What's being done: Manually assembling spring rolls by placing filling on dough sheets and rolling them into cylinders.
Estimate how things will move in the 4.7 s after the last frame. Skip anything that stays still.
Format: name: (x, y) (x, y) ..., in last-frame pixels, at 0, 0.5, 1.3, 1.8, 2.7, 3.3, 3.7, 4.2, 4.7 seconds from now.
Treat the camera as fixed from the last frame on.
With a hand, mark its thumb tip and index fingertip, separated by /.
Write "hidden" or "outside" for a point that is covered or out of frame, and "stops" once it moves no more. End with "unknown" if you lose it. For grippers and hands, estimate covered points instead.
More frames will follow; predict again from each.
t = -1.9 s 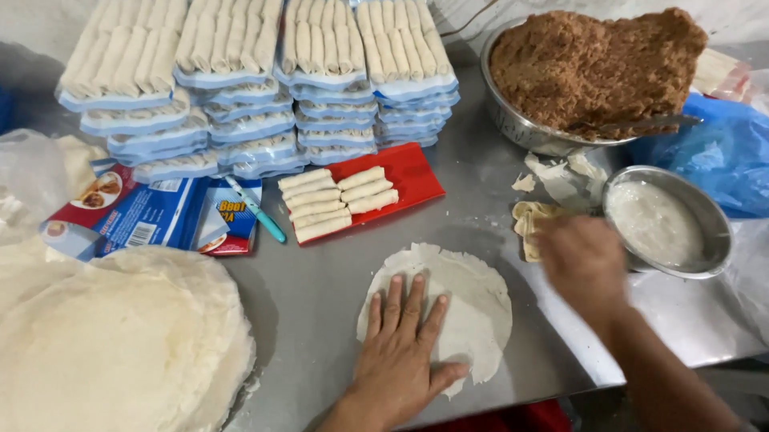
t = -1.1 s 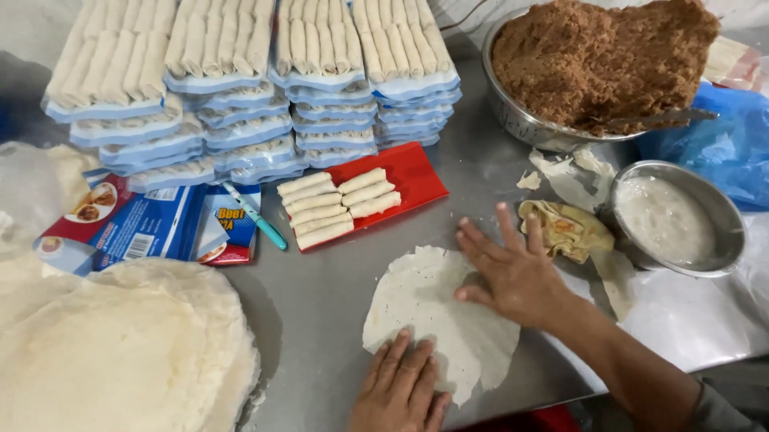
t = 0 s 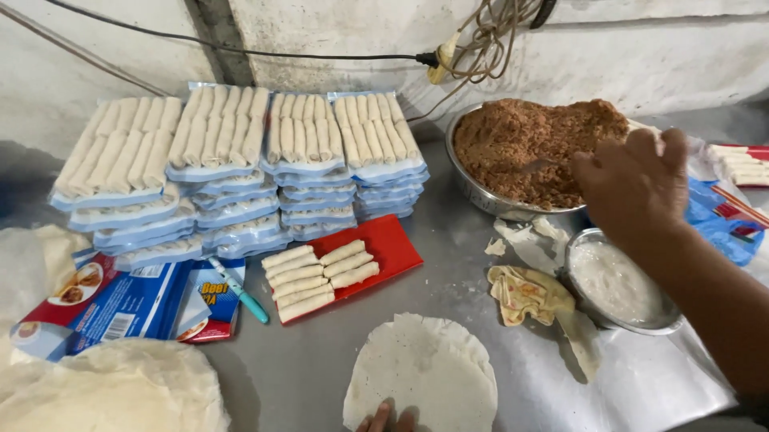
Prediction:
spring roll wrapper: (421, 378) (421, 378) (421, 378) (421, 378) (422, 386) (421, 350) (418, 360) (414, 354) (410, 400)
metal fork: (565, 166) (559, 195) (483, 389) (456, 384) (592, 211) stops
portion of brown meat filling: hidden (518, 193) (442, 408) (428, 408) (432, 409) hidden hidden hidden hidden
right hand: (612, 188)/(605, 189) (601, 200)/(557, 195) (527, 364)/(491, 374) (502, 375)/(469, 371) (504, 335)/(489, 333) (436, 356)/(430, 342) (449, 385)/(466, 388) (465, 378)/(451, 359) (469, 426)/(445, 414)

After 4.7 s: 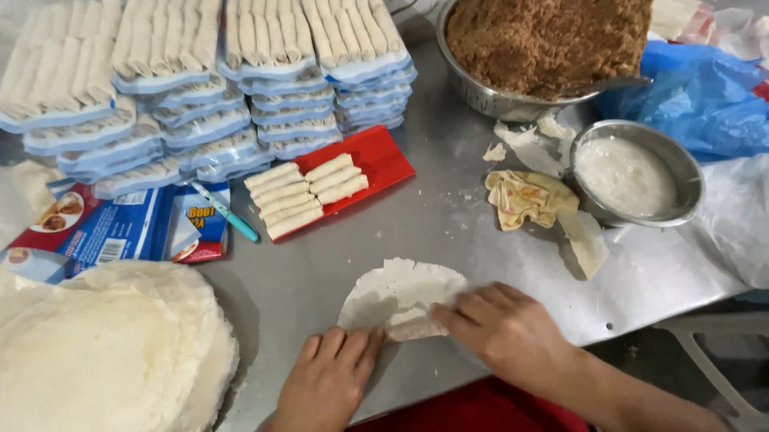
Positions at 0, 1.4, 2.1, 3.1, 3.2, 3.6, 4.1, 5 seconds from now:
spring roll wrapper: (406, 305) (405, 299) (403, 300) (407, 278) (405, 265) (401, 250) (363, 226) (347, 189)
left hand: (361, 361)/(380, 327) (426, 336)/(428, 317) (447, 362)/(403, 306) (397, 270)/(392, 264) (390, 247)/(383, 239) (386, 253)/(391, 237) (343, 239)/(332, 200) (342, 237)/(286, 196)
right hand: (462, 322)/(437, 312) (429, 303)/(401, 252) (427, 331)/(422, 302) (412, 264)/(424, 267) (408, 242)/(422, 243) (416, 246)/(400, 240) (378, 211)/(361, 208) (384, 163)/(364, 134)

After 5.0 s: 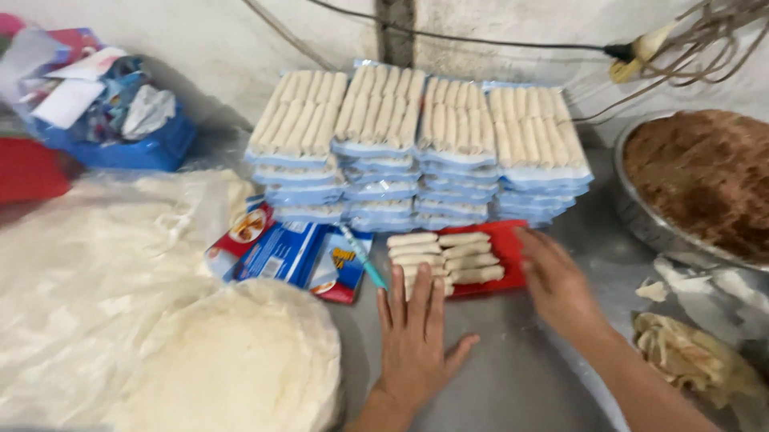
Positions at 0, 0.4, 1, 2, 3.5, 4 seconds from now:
spring roll wrapper: hidden (231, 377) (237, 388) (237, 379) (475, 394) (492, 417)
small stack of round wrappers: hidden (231, 381) (238, 386) (242, 376) (457, 383) (467, 401)
left hand: (475, 336)/(437, 280) (316, 417)/(294, 375) (279, 381)/(283, 378) outside/(114, 412) outside outside
right hand: (527, 267)/(515, 233) (531, 394)/(523, 355) (527, 396)/(519, 367) outside/(402, 388) outside outside/(536, 427)

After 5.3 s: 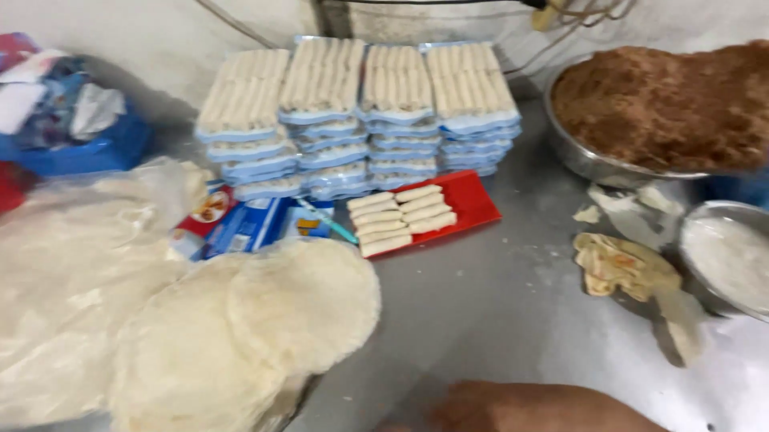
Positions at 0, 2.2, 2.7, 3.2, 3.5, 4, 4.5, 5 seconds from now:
metal fork: hidden (702, 124) (684, 153) (642, 176) (548, 344) (564, 341) (579, 344) (662, 242)
portion of brown meat filling: hidden hidden (631, 152) (591, 175) (504, 331) (511, 346) (517, 362) (501, 363)
right hand: outside (747, 163)/(745, 138) (741, 167)/(683, 151) (694, 186)/(662, 184) (591, 369)/(560, 347) (622, 352)/(577, 336) (625, 322)/(582, 334) (680, 149)/(706, 175)

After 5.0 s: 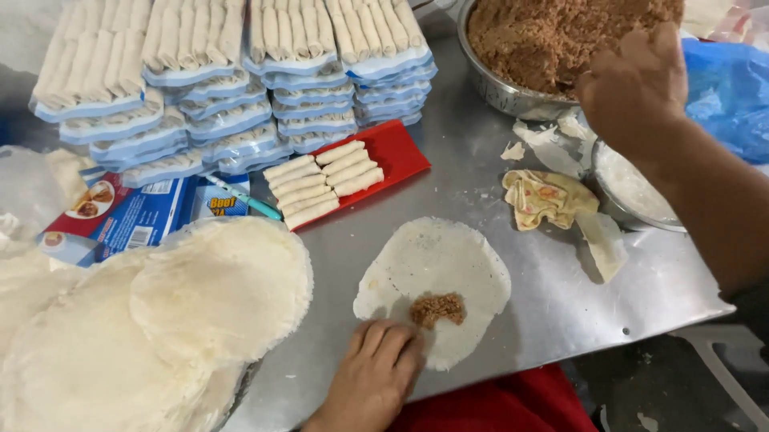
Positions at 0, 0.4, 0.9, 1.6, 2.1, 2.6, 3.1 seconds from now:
metal fork: (571, 166) (629, 72) stops
spring roll wrapper: (433, 292) (431, 257) (438, 258) (438, 291) (415, 297) (418, 296) (427, 300)
left hand: (405, 359)/(414, 344) (410, 255)/(408, 236) (413, 276)/(407, 261) (375, 329)/(387, 316) (378, 324)/(369, 312) (455, 350)/(455, 329) (470, 374)/(433, 313)
right hand: (588, 69)/(612, 93) (455, 235)/(441, 241) (465, 258)/(486, 268) (538, 309)/(509, 310) (465, 325)/(440, 302) (423, 322)/(390, 286) (454, 315)/(443, 260)

